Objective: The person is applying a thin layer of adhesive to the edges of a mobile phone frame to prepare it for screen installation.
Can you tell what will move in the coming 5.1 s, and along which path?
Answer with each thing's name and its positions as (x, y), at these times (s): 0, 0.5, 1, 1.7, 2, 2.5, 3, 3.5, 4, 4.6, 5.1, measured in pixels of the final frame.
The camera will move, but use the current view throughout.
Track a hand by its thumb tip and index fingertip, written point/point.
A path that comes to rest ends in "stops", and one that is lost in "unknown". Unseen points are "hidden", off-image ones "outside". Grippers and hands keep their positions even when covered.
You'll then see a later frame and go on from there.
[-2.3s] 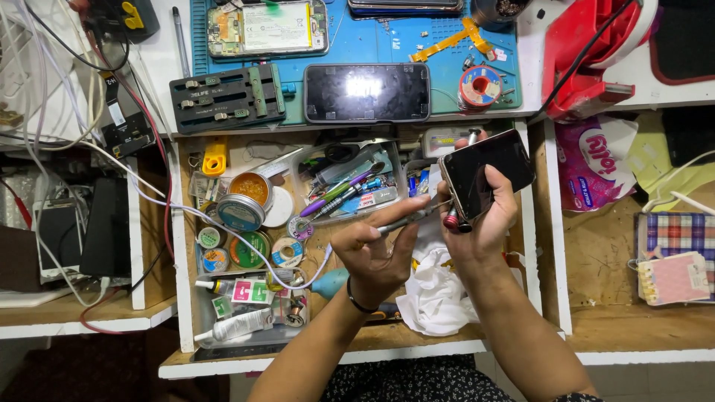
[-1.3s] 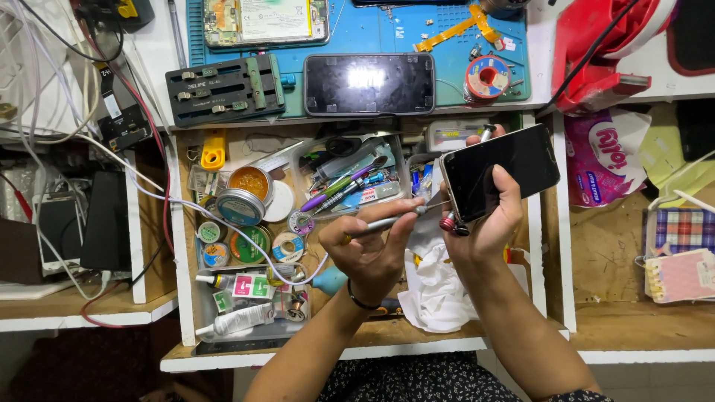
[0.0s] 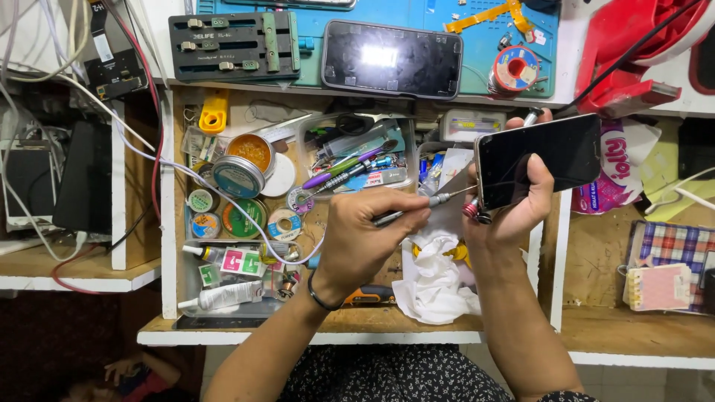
black-screen phone with pale gold frame: (538, 160) (536, 160) (541, 159) (543, 157) (543, 156) (541, 153) (543, 157) (482, 168) (498, 167) (502, 162) (524, 162)
phone in black studded case: (392, 59) (392, 59) (392, 59) (392, 59) (392, 59) (392, 59) (392, 59) (392, 59) (392, 59) (392, 59) (412, 74)
silver precision screwdriver: (419, 205) (428, 204) (435, 205) (438, 206) (434, 208) (437, 204) (379, 149) hidden hidden hidden hidden
silver screwdriver with dark cap: hidden hidden hidden hidden hidden hidden hidden hidden (468, 221) (473, 214) (484, 216)
screwdriver with red cap: (471, 209) (468, 213) (467, 216) (470, 217) (470, 217) (470, 214) (455, 221) (439, 228) (451, 225) (456, 219) (468, 218)
left hand: (431, 211)/(433, 199) (436, 194)/(441, 201) (435, 207)/(434, 222) (438, 209)/(433, 220) (443, 205)/(433, 215) (438, 204)/(436, 215) (382, 155)/(386, 142) (422, 186)/(431, 186) (408, 182)/(421, 150) (400, 173)/(411, 148) (377, 113)/(395, 58)
right hand: (535, 160)/(547, 117) (530, 160)/(544, 115) (531, 161)/(548, 114) (532, 161)/(548, 112) (535, 159)/(552, 110) (531, 155)/(546, 105) (537, 155)/(548, 114) (479, 166)/(471, 129) (491, 166)/(488, 128) (494, 159)/(491, 122) (535, 132)/(527, 112)

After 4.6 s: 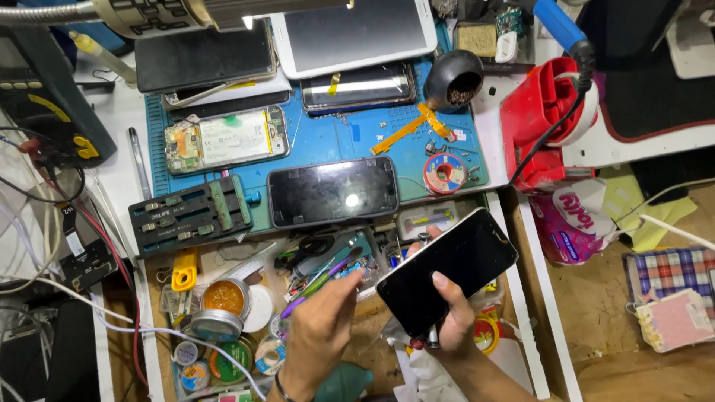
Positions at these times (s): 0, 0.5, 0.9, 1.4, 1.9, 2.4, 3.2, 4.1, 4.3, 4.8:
black-screen phone with pale gold frame: (447, 271) (465, 272) (462, 268) (466, 270) (452, 274) (450, 280) (444, 291) stops
phone in black studded case: (332, 192) (352, 191) (346, 189) (293, 276) (298, 273) (318, 273) (327, 280) (329, 280) (328, 280) (320, 275)
silver screwdriver with dark cap: (432, 333) (443, 334) (438, 330) (436, 331) (427, 336) (426, 341) stops
left hand: (358, 295)/(361, 271) (330, 230)/(331, 185) (324, 235)/(342, 141) (245, 281)/(326, 233) (266, 274)/(322, 227) (323, 290)/(315, 233) (360, 296)/(279, 254) (359, 297)/(279, 253) (360, 297)/(282, 253) (352, 292)/(271, 252)
right hand: (436, 275)/(429, 230) (464, 246)/(454, 224) (455, 259)/(447, 236) (451, 280)/(450, 228) (435, 283)/(438, 230) (431, 286)/(431, 234) (434, 274)/(423, 264) stops

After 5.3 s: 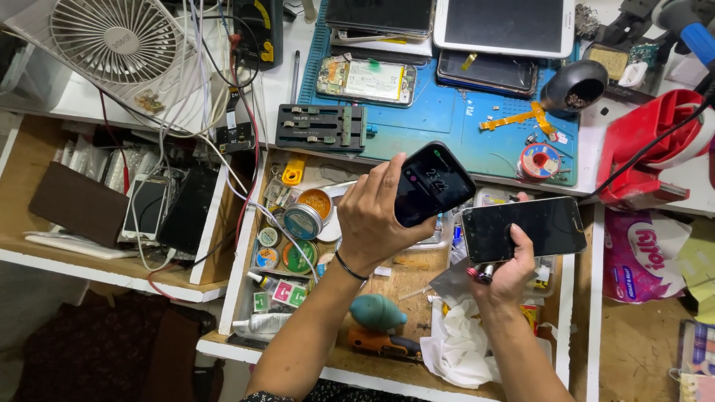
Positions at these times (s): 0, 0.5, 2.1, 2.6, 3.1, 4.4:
black-screen phone with pale gold frame: (523, 229) (522, 230) (495, 226) (511, 219) (506, 226) (486, 225)
phone in black studded case: (425, 188) (398, 203) hidden hidden hidden hidden
silver screwdriver with dark cap: (487, 271) (486, 271) (460, 268) (467, 268) (475, 269) (479, 278)
screwdriver with red cap: (473, 271) (474, 270) (448, 269) (454, 269) (460, 269) (469, 287)
left hand: (442, 213)/(401, 153) (371, 177)/(435, 171) unknown
right hand: (521, 211)/(511, 204) (523, 208)/(506, 206) (482, 224)/(473, 215) (490, 219)/(493, 192) (500, 224)/(500, 195) (483, 228)/(473, 189)

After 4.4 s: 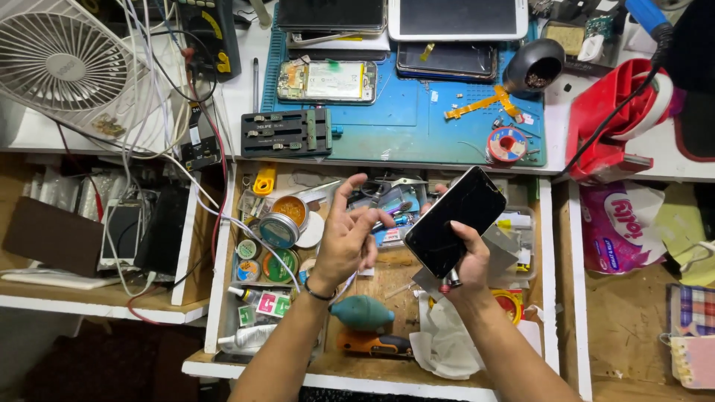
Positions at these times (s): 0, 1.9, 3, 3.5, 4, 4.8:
black-screen phone with pale gold frame: (456, 221) (469, 224) (424, 240) (449, 227) (442, 237) (447, 230)
silver precision screwdriver: hidden hidden (388, 204) (383, 67) hidden hidden
silver screwdriver with dark cap: (454, 276) (462, 274) (444, 294) (456, 284) (454, 293) (458, 283)
screwdriver with red cap: (445, 286) (452, 280) hidden (450, 295) (448, 302) (453, 292)
left hand: (374, 211)/(361, 175) outside (400, 210)/(393, 202) (385, 63)/(373, 34) outside outside
right hand: (452, 225)/(440, 186) (464, 224)/(447, 194) (423, 238)/(400, 228) (448, 234)/(421, 197) (442, 238)/(413, 209) (449, 231)/(418, 206)

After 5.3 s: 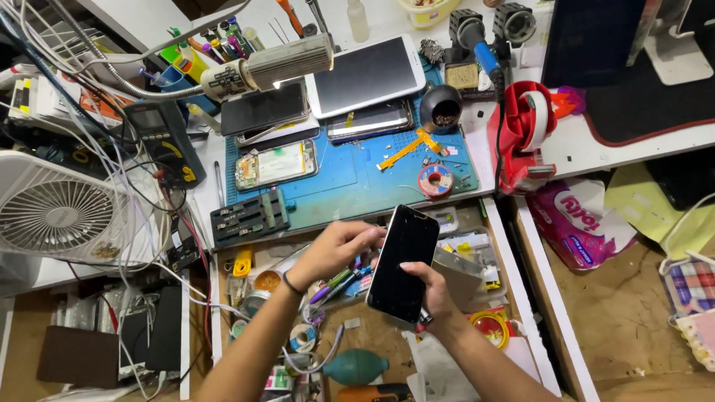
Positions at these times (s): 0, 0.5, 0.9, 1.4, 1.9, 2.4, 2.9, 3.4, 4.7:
black-screen phone with pale gold frame: (403, 264) (393, 275) (406, 268) (408, 266) (401, 264) (407, 271) (409, 266) (410, 264) (406, 260)
silver screwdriver with dark cap: (425, 316) (360, 289) (365, 261) (312, 233) (319, 138) hidden hidden hidden hidden
screwdriver with red cap: (420, 326) (420, 336) (422, 334) (418, 331) (413, 328) (420, 334) (420, 325) (423, 323) (316, 229)
left hand: (376, 228)/(389, 231) (364, 278)/(365, 260) (350, 255)/(355, 250) (309, 231)/(319, 230) (321, 146)/(322, 133) (318, 46)/(319, 39) (306, 34)/(315, 19) (318, 41)/outside (323, 228)/(324, 220)
right hand: (402, 266)/(378, 257) (392, 279)/(363, 258) (408, 271)/(376, 248) (411, 269)/(383, 244) (399, 273)/(378, 244) (405, 273)/(380, 251) (408, 268)/(385, 249) (409, 267)/(386, 247) (403, 266)/(382, 235)

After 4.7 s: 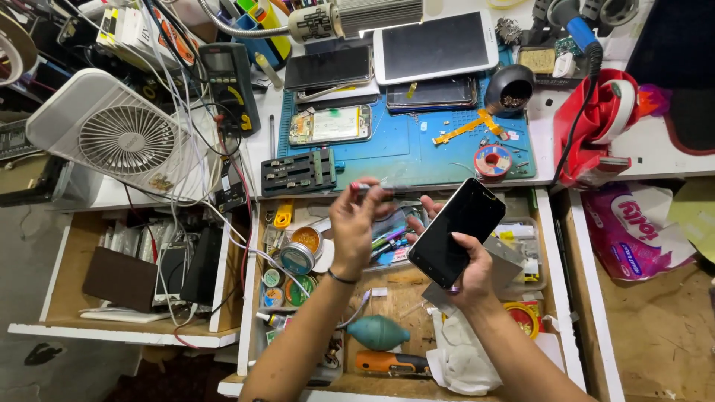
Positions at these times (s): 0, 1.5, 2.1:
black-screen phone with pale gold frame: (457, 232) (472, 227) (469, 228)
left hand: (378, 187)/(379, 180) (407, 45)/(411, 26) (460, 269)/(463, 266)
right hand: (453, 237)/(435, 205) (476, 234)/(454, 204) (477, 228)/(452, 202)

